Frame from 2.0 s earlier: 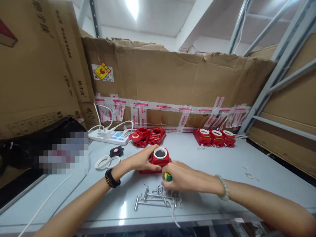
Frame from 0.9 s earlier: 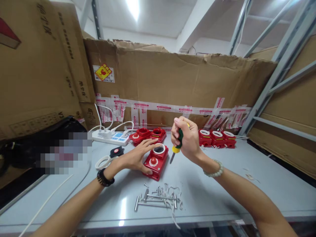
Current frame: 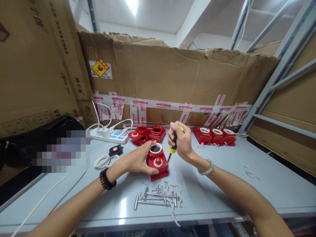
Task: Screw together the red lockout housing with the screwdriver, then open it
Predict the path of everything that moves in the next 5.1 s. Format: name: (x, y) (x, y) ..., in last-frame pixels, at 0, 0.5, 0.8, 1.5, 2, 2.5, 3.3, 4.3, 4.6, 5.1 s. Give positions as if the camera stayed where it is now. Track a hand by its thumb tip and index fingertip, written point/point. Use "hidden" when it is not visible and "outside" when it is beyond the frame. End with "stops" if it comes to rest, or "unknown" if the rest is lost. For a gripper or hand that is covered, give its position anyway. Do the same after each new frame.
right hand: (171, 123)/(175, 134) (162, 130)/(172, 139) (165, 138)/(174, 140) (169, 143)/(169, 138) (168, 139)/(170, 134) (167, 142)/(166, 135) (169, 143)/(166, 136) (168, 140)/(172, 134) (171, 144)/(169, 134) (170, 141)/(170, 135)

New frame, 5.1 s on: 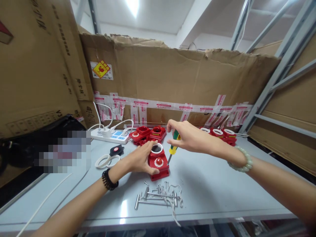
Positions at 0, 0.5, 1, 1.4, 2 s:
green and yellow screwdriver: (174, 146) (179, 143) (172, 161) (171, 174) (166, 149)
right hand: (170, 141)/(171, 135) (176, 146)/(172, 146) (168, 163)/(173, 166) (168, 180)/(169, 178) (164, 123)/(167, 138)

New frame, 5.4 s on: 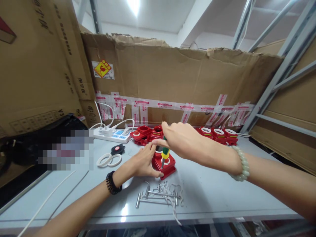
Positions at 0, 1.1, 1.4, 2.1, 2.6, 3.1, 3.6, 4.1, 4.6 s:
green and yellow screwdriver: (165, 153) (166, 152) (167, 153) (165, 151) (166, 151) (175, 144) (172, 163) (170, 179) (200, 162)
red lockout housing cover: (163, 159) (163, 159) (163, 159) (163, 159) (163, 159) (163, 159) (163, 159) (162, 157) (165, 143)
white plastic ring: (159, 149) (159, 149) (159, 149) (159, 149) (159, 149) (159, 149) (159, 149) (160, 146) (159, 135)
left hand: (161, 175)/(161, 145) (164, 173)/(163, 147) (164, 173)/(162, 145) (164, 173)/(163, 149) (163, 172)/(163, 147) (163, 174)/(161, 143) (160, 173)/(160, 142) (162, 173)/(159, 141) (163, 163)/(160, 130)
right hand: (158, 140)/(165, 136) (162, 147)/(161, 139) (162, 142)/(165, 135) (161, 145)/(165, 141) (164, 146)/(165, 142) (170, 149)/(170, 151) (163, 167)/(165, 170) (169, 183)/(170, 184) (173, 140)/(174, 145)

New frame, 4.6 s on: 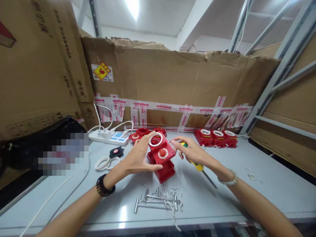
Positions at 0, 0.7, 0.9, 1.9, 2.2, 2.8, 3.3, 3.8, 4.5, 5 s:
green and yellow screwdriver: (197, 165) (193, 173) (194, 174) (185, 157) (182, 157) (182, 157) (186, 157) (180, 164) (185, 158) (183, 159)
red lockout housing cover: (161, 147) (181, 150) (185, 152) (183, 150) (178, 146) (176, 152) (183, 158) (166, 153) (183, 153) (179, 153)
white plastic ring: (156, 140) (168, 144) (169, 142) (165, 143) (161, 140) (158, 142) (161, 145) (152, 149) (147, 143) (108, 171)
left hand: (161, 167)/(158, 133) (164, 150)/(164, 133) (164, 148)/(163, 135) (164, 148)/(161, 130) (157, 139)/(159, 135) (155, 137)/(152, 130) (163, 148)/(157, 135) (148, 135)/(159, 144) (146, 137)/(150, 141) (120, 158)/(124, 151)
right hand: (171, 143)/(172, 148) (172, 147)/(176, 152) (172, 144)/(174, 151) (170, 150)/(174, 156) (170, 154)/(172, 158) (169, 154)/(174, 159) (171, 152)/(177, 157) (168, 159)/(169, 162) (172, 155)/(179, 161) (170, 156)/(177, 161)

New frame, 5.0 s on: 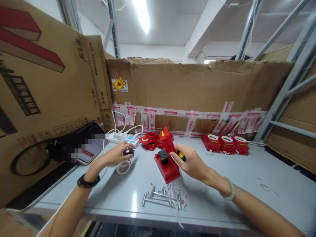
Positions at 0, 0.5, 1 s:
green and yellow screwdriver: (183, 157) (200, 163) (200, 163)
red lockout housing cover: (167, 141) (178, 136) (179, 137)
white plastic ring: (123, 164) (116, 160) (116, 160)
black star knob: (163, 154) (167, 153) (152, 147)
left hand: (132, 155)/(135, 150) (168, 159)/(170, 142) (158, 149)/(162, 145)
right hand: (172, 154)/(178, 158) (181, 138)/(184, 144) (181, 139)/(184, 145)

